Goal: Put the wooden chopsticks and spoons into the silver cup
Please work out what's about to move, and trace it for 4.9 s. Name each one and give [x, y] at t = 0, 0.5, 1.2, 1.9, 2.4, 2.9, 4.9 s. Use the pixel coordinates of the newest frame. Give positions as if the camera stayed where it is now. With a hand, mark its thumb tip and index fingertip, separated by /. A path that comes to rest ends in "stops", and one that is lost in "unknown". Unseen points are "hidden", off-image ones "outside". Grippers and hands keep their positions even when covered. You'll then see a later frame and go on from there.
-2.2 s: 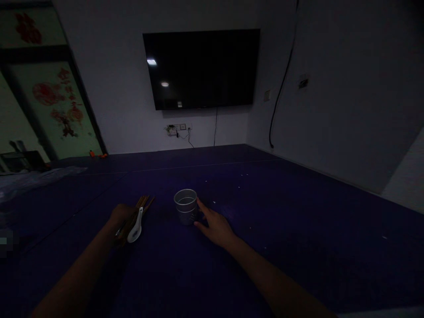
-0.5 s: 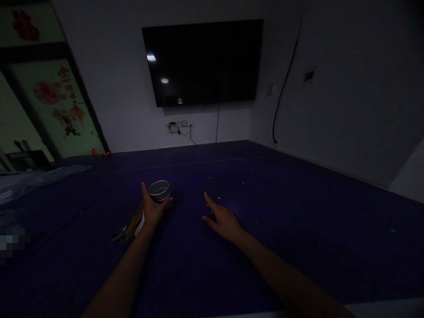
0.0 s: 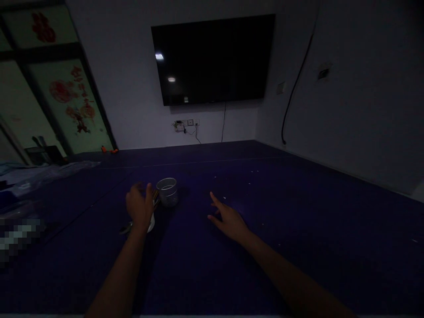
left hand: [150, 187]/[141, 183] [154, 204]/[149, 212] [154, 206]/[147, 212] [151, 206]/[145, 211] [151, 205]/[140, 212] [147, 209]/[138, 213] [151, 208]/[150, 213]

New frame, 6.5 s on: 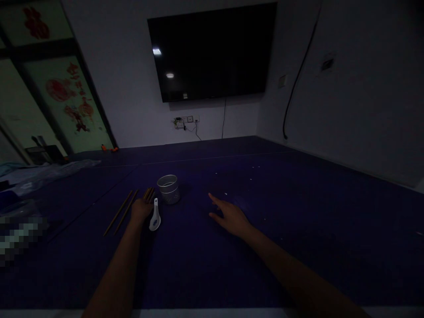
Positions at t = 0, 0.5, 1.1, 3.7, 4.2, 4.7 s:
left hand: [153, 205]/[151, 208] [154, 204]/[152, 206] [147, 205]/[148, 206] [146, 202]/[140, 207] [145, 202]/[138, 208] [144, 202]/[141, 205]

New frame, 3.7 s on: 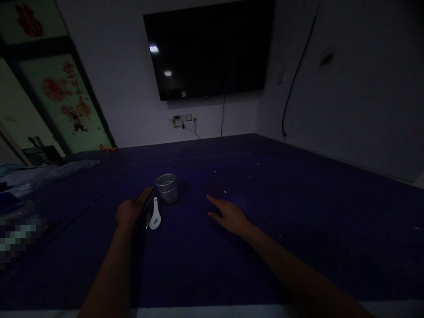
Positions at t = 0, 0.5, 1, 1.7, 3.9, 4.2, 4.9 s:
bunch of wooden chopsticks: [139, 201] [139, 201] [139, 199] [139, 200] [130, 213] stops
left hand: [145, 201]/[140, 207] [144, 202]/[137, 207] [143, 201]/[140, 204] [145, 207]/[146, 206] [149, 206]/[151, 206] [149, 207]/[150, 206] [155, 197]/[151, 203]

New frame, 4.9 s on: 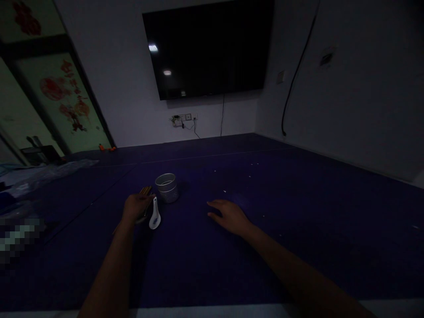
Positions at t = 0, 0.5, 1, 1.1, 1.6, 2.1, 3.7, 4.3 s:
right hand: [209, 214]/[206, 204] [209, 214]/[206, 204] [209, 214]/[206, 205] [209, 214]/[206, 205] [209, 213]/[206, 204] [217, 202]/[221, 209] [217, 210]/[223, 214] [217, 210]/[222, 215]

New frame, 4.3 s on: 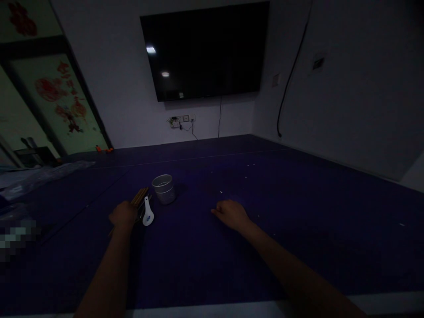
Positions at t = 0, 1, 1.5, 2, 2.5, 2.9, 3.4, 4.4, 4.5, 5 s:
bunch of wooden chopsticks: [134, 202] [135, 202] [135, 202] [134, 203] [134, 202] [134, 202] [134, 203] [123, 183] [132, 179] [194, 207]
left hand: [136, 207]/[131, 210] [136, 209]/[134, 208] [136, 207]/[133, 208] [137, 207]/[130, 209] [137, 202]/[133, 209] [139, 205]/[133, 209] [140, 208]/[133, 208] [127, 190]/[120, 184] [135, 185]/[128, 176] [201, 201]/[199, 204]
right hand: [213, 210]/[218, 215] [213, 211]/[218, 215] [213, 211]/[218, 215] [213, 211]/[218, 215] [214, 211]/[219, 215] [213, 211]/[219, 215] [213, 210]/[218, 214] [213, 210]/[219, 215] [213, 210]/[219, 215] [210, 204]/[209, 203]

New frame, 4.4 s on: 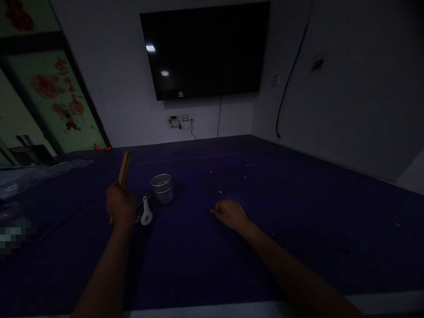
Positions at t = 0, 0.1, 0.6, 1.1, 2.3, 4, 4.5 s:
bunch of wooden chopsticks: [121, 182] [130, 178] [193, 207] [200, 211] [199, 215] stops
white ceramic spoon: [146, 213] [146, 213] [146, 213] [146, 213] [146, 213] [148, 212] [150, 203]
bunch of metal spoons: [139, 211] [139, 211] [139, 211] [139, 211] [139, 211] [144, 201] [144, 200]
left hand: [125, 189]/[118, 183] [133, 184]/[127, 175] [200, 201]/[197, 203] [205, 209]/[208, 203] [202, 211]/[206, 208] [148, 199]/[138, 206] [155, 202]/[142, 206]
right hand: [212, 210]/[217, 215] [212, 210]/[218, 215] [209, 204]/[208, 203] [203, 211]/[198, 210] [206, 215]/[199, 212] [207, 211]/[202, 211] [206, 211]/[202, 212]

